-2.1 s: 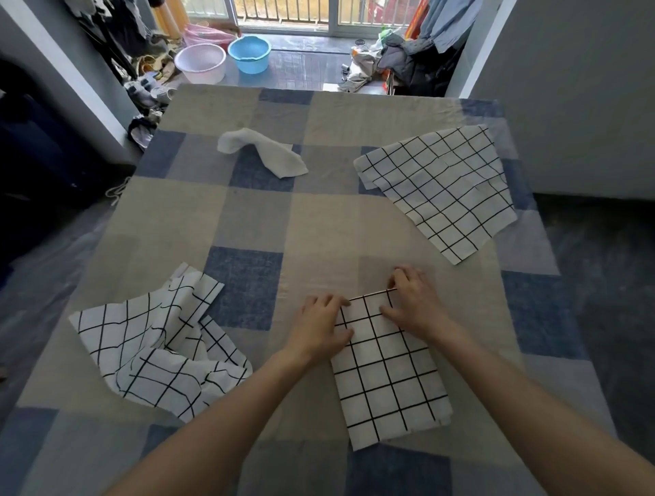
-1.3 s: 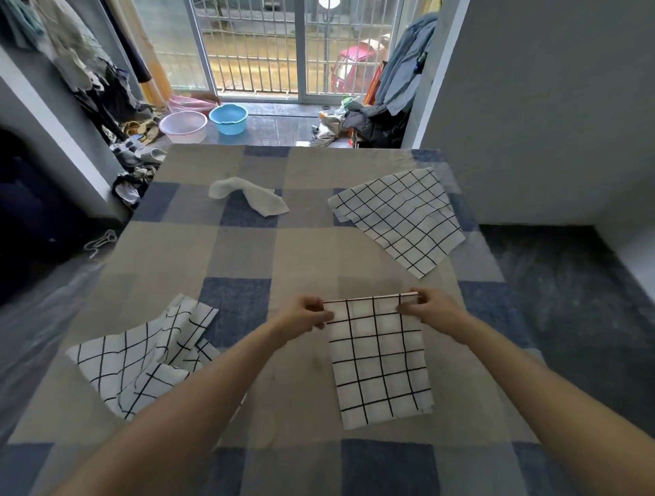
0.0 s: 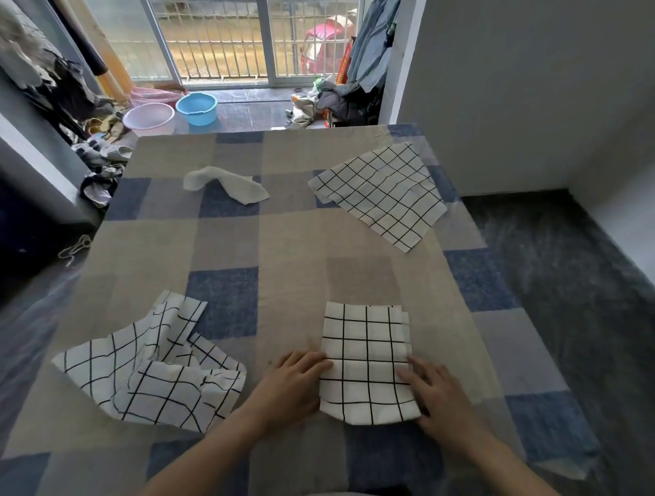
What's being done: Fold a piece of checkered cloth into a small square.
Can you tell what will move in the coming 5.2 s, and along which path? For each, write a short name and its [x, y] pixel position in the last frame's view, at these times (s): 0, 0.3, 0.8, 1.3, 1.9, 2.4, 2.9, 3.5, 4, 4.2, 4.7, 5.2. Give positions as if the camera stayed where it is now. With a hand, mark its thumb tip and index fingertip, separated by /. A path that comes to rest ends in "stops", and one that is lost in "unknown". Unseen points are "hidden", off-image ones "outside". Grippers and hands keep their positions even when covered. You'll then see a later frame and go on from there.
white checkered cloth: [366, 363] [368, 362] [371, 375] [369, 343] [371, 345] [377, 345] [364, 350] [358, 340] [353, 338] [366, 340] [407, 363] [421, 358]
left hand: [319, 406]/[332, 372] [321, 401]/[326, 381] [326, 385]/[328, 376] [328, 354]/[323, 355] [356, 343]/[368, 329] [360, 351]/[367, 310] [340, 342]/[343, 311] [324, 363]/[335, 350] [355, 336]/[353, 331] [366, 314]/[362, 323] [387, 316]/[385, 326] [419, 333]/[414, 324]
right hand: [415, 416]/[399, 373] [413, 424]/[396, 378] [405, 419]/[396, 383] [410, 356]/[415, 372] [408, 352]/[416, 357] [360, 322]/[366, 298] [377, 335]/[382, 308] [380, 334]/[388, 306] [357, 346]/[351, 342] [376, 330]/[385, 352] [440, 352]/[439, 358] [480, 354]/[481, 354]

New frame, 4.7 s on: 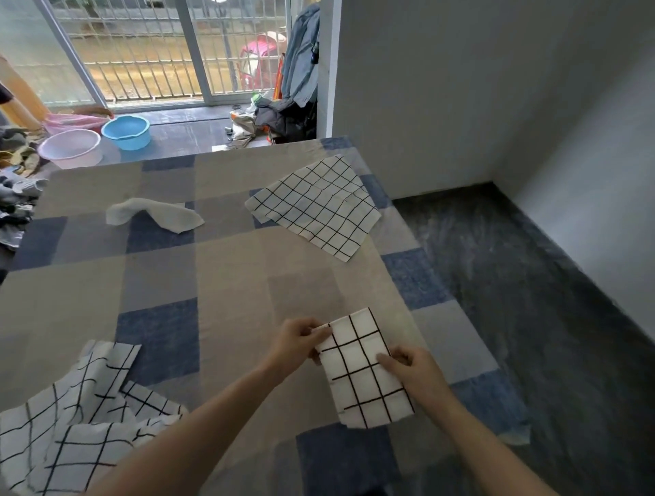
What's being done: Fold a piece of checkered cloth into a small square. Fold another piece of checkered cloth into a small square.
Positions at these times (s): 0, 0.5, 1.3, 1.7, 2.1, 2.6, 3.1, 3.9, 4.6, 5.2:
white checkered cloth: [362, 369] [381, 357] [384, 353] [384, 353] [385, 346] [392, 319] stops
white checkered cloth: [80, 417] [80, 417] [80, 417] [80, 417] [80, 417] [80, 417] [80, 417] [97, 426] [117, 416] [98, 443]
left hand: [328, 330]/[327, 340] [362, 340]/[357, 331] [384, 341]/[374, 328] [401, 382]/[393, 333] [353, 375]/[343, 337] [250, 492]/[234, 454] outside outside outside outside
right hand: [379, 357]/[378, 363] [419, 351]/[419, 351] [425, 340]/[419, 327] [423, 352]/[406, 326] [422, 355]/[408, 329] [324, 437]/[302, 404] outside [107, 404]/[96, 384] [83, 403]/[95, 408] [12, 407]/outside

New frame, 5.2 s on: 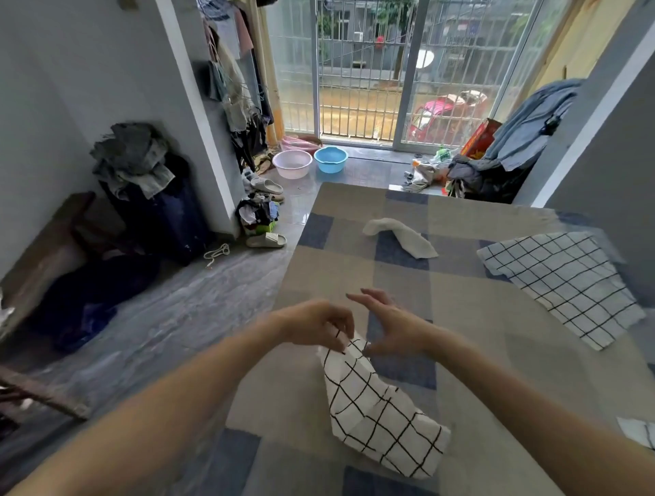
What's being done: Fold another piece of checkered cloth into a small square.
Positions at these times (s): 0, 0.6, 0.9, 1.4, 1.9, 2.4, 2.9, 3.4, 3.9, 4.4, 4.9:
white checkered cloth: [377, 411] [363, 305] [387, 310] [440, 350] [402, 328] [379, 320] [351, 321] [393, 310] [388, 360] [382, 370] [379, 373]
left hand: [343, 348]/[348, 337] [324, 225]/[321, 206] [310, 209]/[306, 193] [357, 297]/[361, 301] [328, 249]/[335, 250] [287, 284]/[299, 283] [266, 295]/[276, 291] [291, 268]/[298, 259] [297, 309]/[293, 315] [294, 345]/[278, 324] [375, 385]/[373, 352]
right hand: [362, 353]/[347, 299] [415, 329]/[423, 321] [468, 282]/[449, 292] [495, 258]/[478, 258] [489, 327]/[482, 314] [508, 276]/[484, 290] [465, 307]/[458, 315] [508, 276]/[505, 281] [491, 336]/[492, 351] [483, 395]/[502, 385] [382, 378]/[384, 356]

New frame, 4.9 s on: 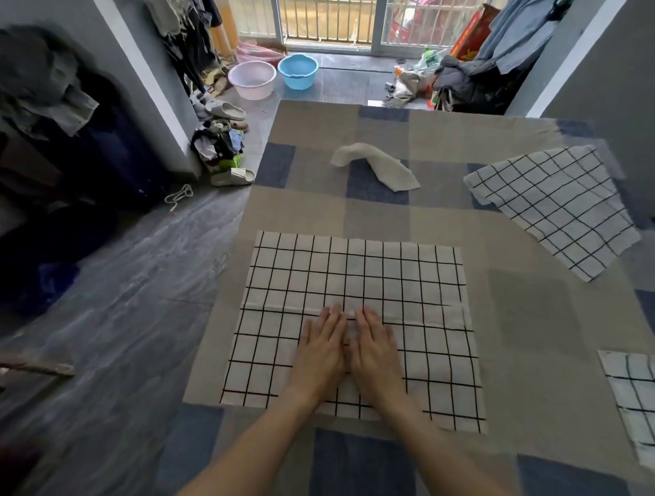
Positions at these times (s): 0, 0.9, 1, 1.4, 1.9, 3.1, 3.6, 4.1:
left hand: [348, 344]/[345, 308] [347, 299]/[343, 270] [341, 298]/[338, 271] [335, 271]/[329, 244] [296, 263]/[293, 241] [268, 400]/[271, 388] [264, 364]/[262, 366] [261, 360]/[270, 355]
right hand: [355, 335]/[358, 309] [354, 288]/[359, 262] [352, 294]/[358, 266] [394, 272]/[406, 250] [434, 273]/[443, 254] [384, 426]/[388, 393] [419, 438]/[413, 408] [443, 386]/[446, 393]

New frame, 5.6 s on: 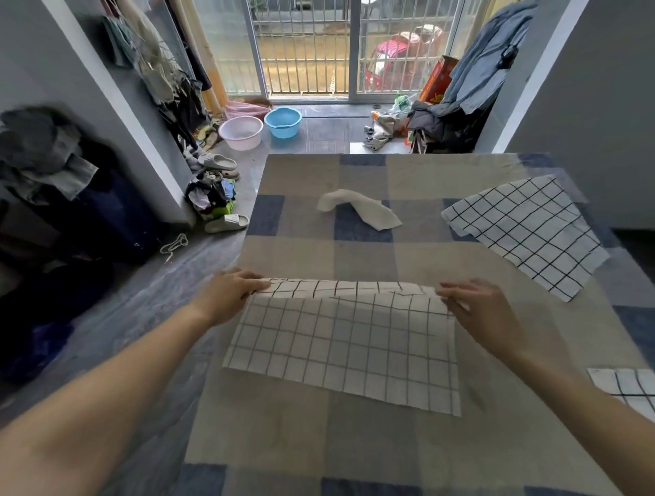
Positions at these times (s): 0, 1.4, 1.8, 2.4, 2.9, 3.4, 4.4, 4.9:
left hand: [248, 287]/[270, 282] [330, 334]/[338, 310] [329, 337]/[336, 311] [267, 294]/[254, 277] [335, 339]/[342, 313] [319, 329]/[327, 302] [288, 318]/[288, 292] [299, 325]/[271, 283]
right hand: [444, 299]/[437, 292] [384, 363]/[391, 330] [386, 365]/[394, 332] [385, 366]/[393, 332] [384, 366]/[393, 334] [382, 368]/[392, 335] [421, 339]/[434, 312] [422, 339]/[452, 318]

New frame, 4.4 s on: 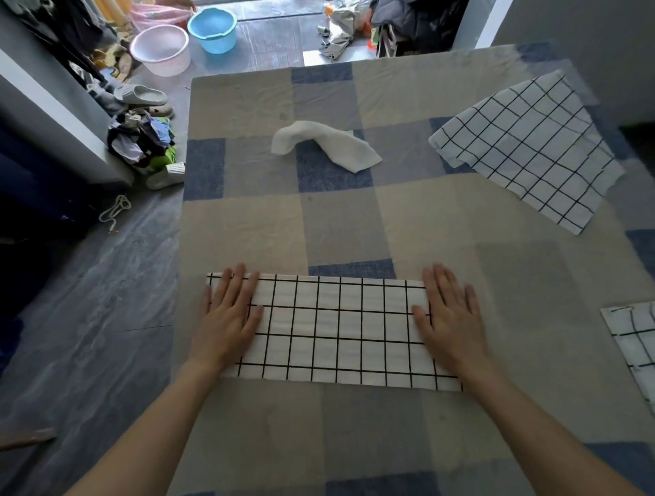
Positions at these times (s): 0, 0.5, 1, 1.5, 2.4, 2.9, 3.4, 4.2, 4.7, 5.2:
white checkered cloth: [333, 330] [333, 330] [345, 330] [378, 282] [341, 354] [335, 374] [341, 377] [338, 372] stops
left hand: [256, 306]/[251, 271] [272, 311]/[228, 263] [293, 297]/[290, 239] [351, 251]/[348, 260] [293, 312]/[286, 328] [254, 327]/[252, 337] [293, 408]/[297, 371] [316, 420]/[306, 348] [329, 370]/[316, 315] [322, 412]/[297, 313]
right hand: [419, 306]/[431, 270] [420, 304]/[451, 273] [437, 281]/[448, 284] [466, 195]/[480, 193] [328, 235]/[320, 217] [316, 442]/[305, 427] [316, 485]/[308, 443] [317, 367]/[310, 329] [324, 335]/[316, 299] [367, 303]/[375, 271]

